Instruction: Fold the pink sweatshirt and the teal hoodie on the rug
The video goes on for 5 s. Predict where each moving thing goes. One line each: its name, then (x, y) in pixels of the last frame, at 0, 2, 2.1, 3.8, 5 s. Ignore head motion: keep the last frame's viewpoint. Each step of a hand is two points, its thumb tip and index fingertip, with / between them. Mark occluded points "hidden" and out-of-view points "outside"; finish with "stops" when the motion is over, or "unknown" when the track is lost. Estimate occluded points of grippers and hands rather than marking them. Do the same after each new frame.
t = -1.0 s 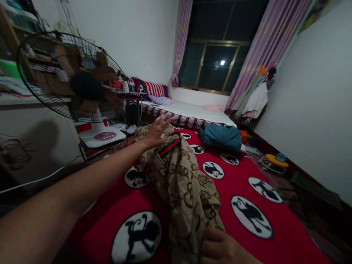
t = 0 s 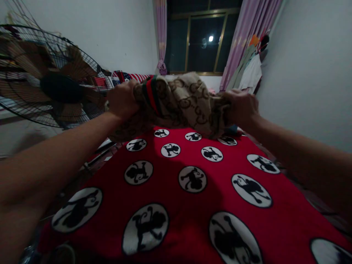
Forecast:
beige patterned sweatshirt with red-green stripe: (176, 103) (210, 180) (211, 183) (199, 181) (176, 156)
left hand: (148, 100)/(141, 91) (210, 150)/(204, 142) (222, 158)/(215, 148) (187, 153)/(183, 144) (141, 146)/(133, 154)
right hand: (221, 109)/(221, 103) (295, 138)/(292, 143) (268, 139)/(268, 138) (224, 164)/(224, 161) (232, 159)/(232, 165)

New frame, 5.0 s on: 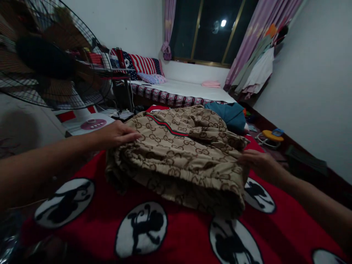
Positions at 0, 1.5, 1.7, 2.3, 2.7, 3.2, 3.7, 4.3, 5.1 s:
beige patterned sweatshirt with red-green stripe: (179, 150) (173, 166) (171, 163) (169, 166) (174, 163) (180, 165) stops
left hand: (140, 137)/(131, 145) (193, 152)/(194, 143) (195, 154)/(200, 151) (213, 195)/(215, 194) (213, 205)/(211, 200) (187, 138)/(184, 129) (184, 140)/(182, 133) (188, 124)/(189, 116) (188, 123)/(187, 119)
right hand: (241, 159)/(238, 165) (263, 153)/(255, 152) (241, 147)/(229, 140) (233, 152)/(225, 147) (250, 151)/(241, 149) (211, 135)/(208, 127) (197, 130)/(197, 125) (197, 135)/(197, 130) (227, 125)/(216, 117)

